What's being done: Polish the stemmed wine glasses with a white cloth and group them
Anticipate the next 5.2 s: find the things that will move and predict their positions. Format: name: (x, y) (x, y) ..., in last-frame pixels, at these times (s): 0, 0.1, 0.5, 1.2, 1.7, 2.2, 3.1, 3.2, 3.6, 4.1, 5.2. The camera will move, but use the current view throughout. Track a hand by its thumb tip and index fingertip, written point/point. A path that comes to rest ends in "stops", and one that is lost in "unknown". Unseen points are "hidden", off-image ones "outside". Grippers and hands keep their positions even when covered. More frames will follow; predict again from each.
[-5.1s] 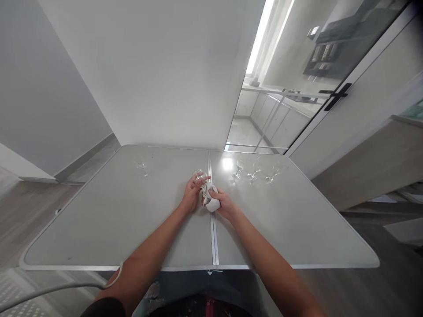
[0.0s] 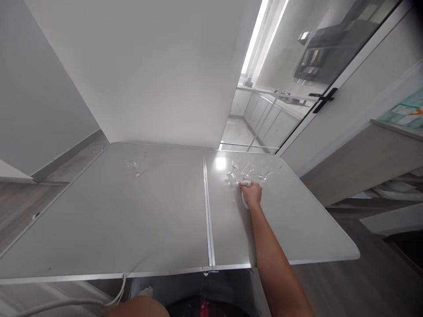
white cloth: (245, 188) (244, 188) (245, 188) (245, 190) (234, 199) (217, 189) (212, 189) (212, 191) (215, 196) (213, 192) (215, 196)
clear stemmed wine glass: (233, 179) (232, 178) (232, 179) (234, 177) (243, 178) stops
clear stemmed wine glass: (133, 166) (133, 166) (133, 166) (133, 166) (133, 166) (151, 159) (205, 185) (205, 190) (209, 194) (209, 188) (210, 196)
right hand: (240, 184)/(242, 183) (240, 184)/(242, 182) (240, 184)/(242, 183) (238, 186)/(243, 184) (233, 210)/(228, 202) (218, 184)/(214, 185) (217, 186)/(216, 174) unknown

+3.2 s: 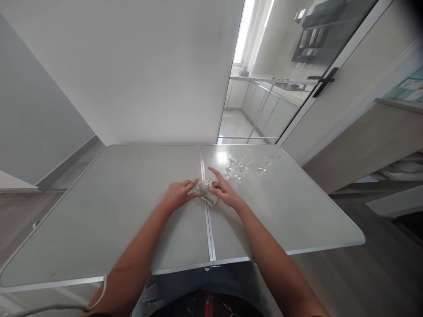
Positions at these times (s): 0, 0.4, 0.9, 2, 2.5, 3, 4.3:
white cloth: (209, 187) (211, 192) (210, 188) (212, 192) (221, 178) (222, 181) (216, 195)
clear stemmed wine glass: (202, 187) (204, 191) (204, 185) (204, 194) (210, 180) (207, 179) (210, 189)
left hand: (199, 193)/(197, 180) (204, 198)/(205, 195) (203, 193)/(202, 181) (203, 187)/(201, 202) (202, 187)/(204, 185) (204, 185)/(205, 194) (204, 196)/(200, 198)

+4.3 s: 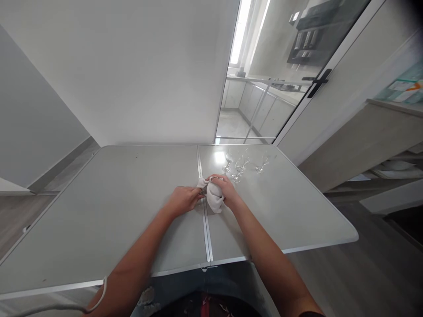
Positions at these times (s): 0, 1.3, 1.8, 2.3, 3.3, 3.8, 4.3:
white cloth: (213, 195) (201, 192) (198, 199) (200, 195) (203, 186) (208, 181) (209, 183)
clear stemmed wine glass: (208, 189) (197, 187) (194, 182) (191, 182) (189, 181) (194, 184) (195, 184)
left hand: (202, 196)/(198, 199) (192, 180)/(192, 185) (194, 179)/(193, 172) (190, 180)/(190, 171) (197, 186)/(186, 171) (204, 191)/(194, 175) (204, 191)/(195, 176)
right hand: (211, 178)/(208, 181) (200, 184)/(201, 184) (194, 192)/(196, 192) unknown

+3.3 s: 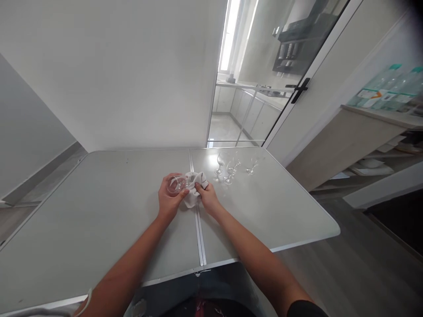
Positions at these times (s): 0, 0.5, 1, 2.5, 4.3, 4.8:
white cloth: (195, 189) (200, 184) (201, 187) (196, 201) (247, 186) (247, 187)
clear stemmed wine glass: (180, 185) (186, 188) (187, 188) (188, 186) (242, 172) (241, 173)
left hand: (188, 190)/(178, 176) (195, 194)/(186, 180) (195, 195)/(186, 180) (192, 189)/(188, 176) unknown
right hand: (197, 182)/(195, 182) (198, 183)/(200, 184) (199, 184)/(200, 185) (188, 200)/(187, 195) (245, 180)/(246, 177) (245, 181)/(245, 179)

